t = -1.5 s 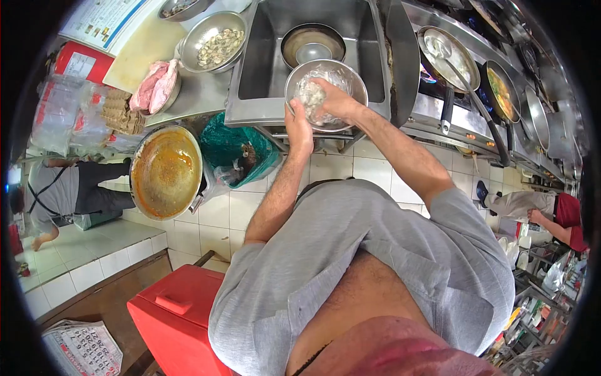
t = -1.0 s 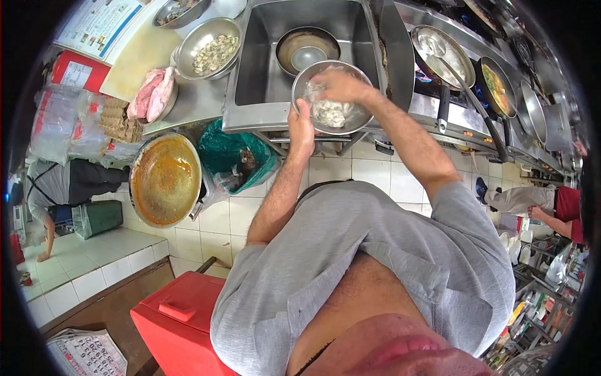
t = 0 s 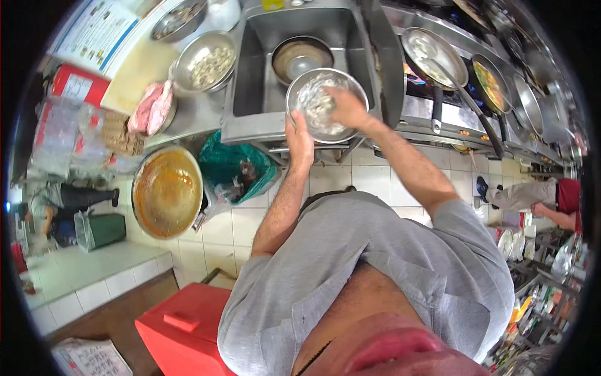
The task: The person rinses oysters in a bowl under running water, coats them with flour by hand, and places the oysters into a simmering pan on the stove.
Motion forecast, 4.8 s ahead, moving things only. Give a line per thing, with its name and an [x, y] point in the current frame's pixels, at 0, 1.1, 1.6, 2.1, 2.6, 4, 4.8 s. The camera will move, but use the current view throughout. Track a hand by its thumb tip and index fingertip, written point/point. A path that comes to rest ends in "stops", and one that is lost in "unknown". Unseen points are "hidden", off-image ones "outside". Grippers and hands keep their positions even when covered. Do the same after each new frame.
small steel mixing bowl: [327, 104] [326, 109] [321, 103] [325, 109] [324, 108] [307, 110] [232, 118]
left hand: [294, 112]/[298, 107] [291, 111]/[301, 110] [289, 108]/[294, 104] [290, 114]/[298, 109] [290, 113]/[297, 108] [273, 117]/[280, 112] [204, 133]/[212, 127]
right hand: [331, 118]/[323, 90] [333, 122]/[317, 120] [331, 121]/[315, 91] [331, 102]/[314, 89] [329, 102]/[311, 95] [304, 101]/[292, 95] [227, 104]/[212, 101]

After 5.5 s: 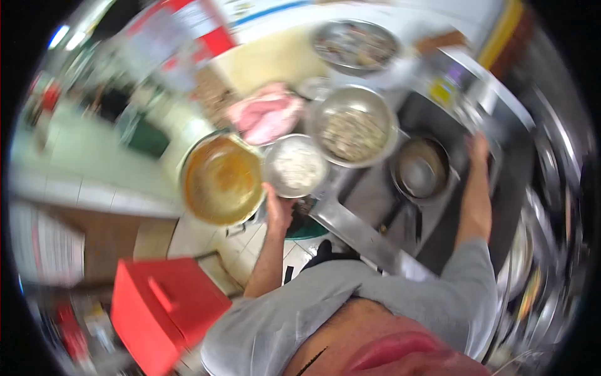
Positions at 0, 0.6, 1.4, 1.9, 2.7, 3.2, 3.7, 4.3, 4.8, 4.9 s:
long steel ladle with wooden handle: [502, 315] [502, 315] [502, 315] [502, 315] [502, 315] [506, 314] [512, 325] [499, 331] [501, 354] [500, 354]
left hand: [264, 184]/[280, 175] [254, 210]/[258, 208] [271, 259]/[263, 262] [265, 259]/[259, 262] [302, 241]/[300, 238] [355, 276]/[352, 268] [448, 331]/[451, 320] [484, 314]/[492, 304] [503, 290]/[518, 287] [501, 290]/[515, 288]
right hand: [477, 131]/[473, 129] [472, 119]/[473, 114] [443, 139]/[442, 137] [471, 119]/[476, 112] [430, 209]/[428, 208] [494, 341]/[499, 336] [482, 360]/[499, 347] [474, 363]/[486, 350] outside outside

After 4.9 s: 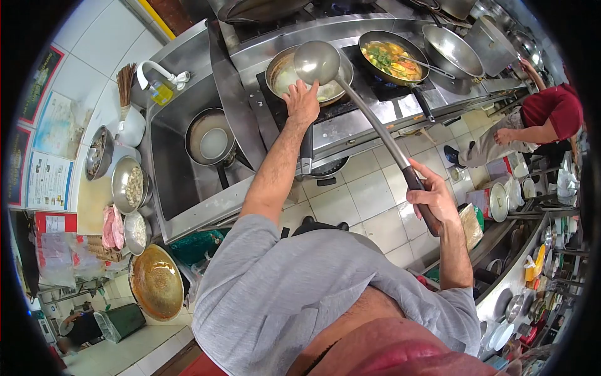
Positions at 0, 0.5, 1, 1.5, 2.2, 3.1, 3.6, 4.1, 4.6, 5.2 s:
long steel ladle with wooden handle: [372, 118] [355, 102] [348, 109] [336, 104] [342, 113] stops
translucent squeeze bottle: hidden hidden hidden hidden outside outside outside [476, 318] [362, 89] [392, 84]
left hand: [309, 101]/[318, 81] [237, 201]/[362, 204] [313, 145]/[299, 132] [315, 140]/[326, 147] [371, 213]/[367, 218] [399, 283]/[396, 279] [368, 255]/[362, 254] [333, 214]/[330, 211] [270, 219]/[268, 224] [280, 214]/[279, 217]
right hand: [410, 196]/[407, 161] [375, 150]/[376, 125] [377, 163]/[375, 133] [360, 158]/[360, 133] [434, 340]/[446, 341] outside unknown

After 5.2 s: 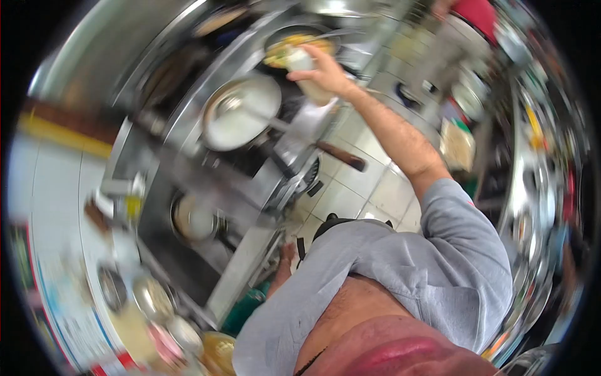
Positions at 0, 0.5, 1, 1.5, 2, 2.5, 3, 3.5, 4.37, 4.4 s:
small steel mixing bowl: [185, 336] [185, 336] [185, 336] [185, 336] [185, 336] [185, 336] [185, 336] [185, 336] [186, 313] [185, 308]
long steel ladle with wooden handle: [286, 128] [286, 128] [286, 128] [286, 128] [286, 128] [279, 126] [271, 124] [263, 122] [300, 82] [303, 80]
translucent squeeze bottle: [309, 75] [531, 363] outside outside outside hidden hidden hidden hidden hidden
left hand: [294, 243]/[295, 246] [345, 215]/[341, 217] [415, 241]/[413, 238] [372, 224]/[368, 225] [365, 234]/[360, 233] [373, 234]/[370, 233] [325, 252]/[320, 247] [195, 340]/[199, 344] [203, 326]/[202, 322] [202, 322]/[201, 318]

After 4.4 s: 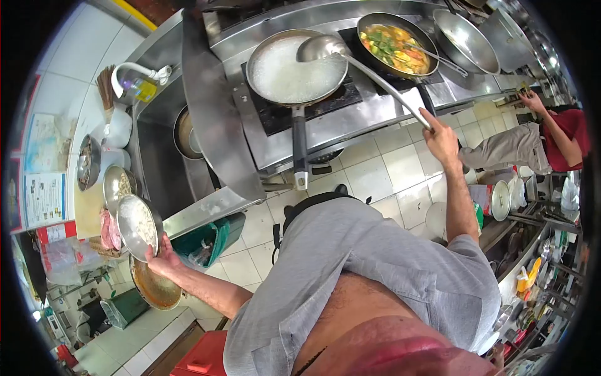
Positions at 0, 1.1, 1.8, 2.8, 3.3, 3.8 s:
small steel mixing bowl: [139, 227] [190, 95] [267, 41] [231, 23] stops
long steel ladle with wooden handle: [380, 82] [395, 77] stops
handful of flour-coated oysters: hidden hidden [257, 55] [280, 62] [279, 71] [284, 68]
left hand: [148, 246]/[149, 239] [173, 128]/[178, 119] [235, 48]/[246, 54] [205, 34]/[212, 36] stops
right hand: [429, 131]/[423, 110] [436, 73]/[433, 58] [276, 62]/[254, 56] [280, 58]/[275, 51] [275, 66]/[272, 62] [285, 67]/[281, 60]

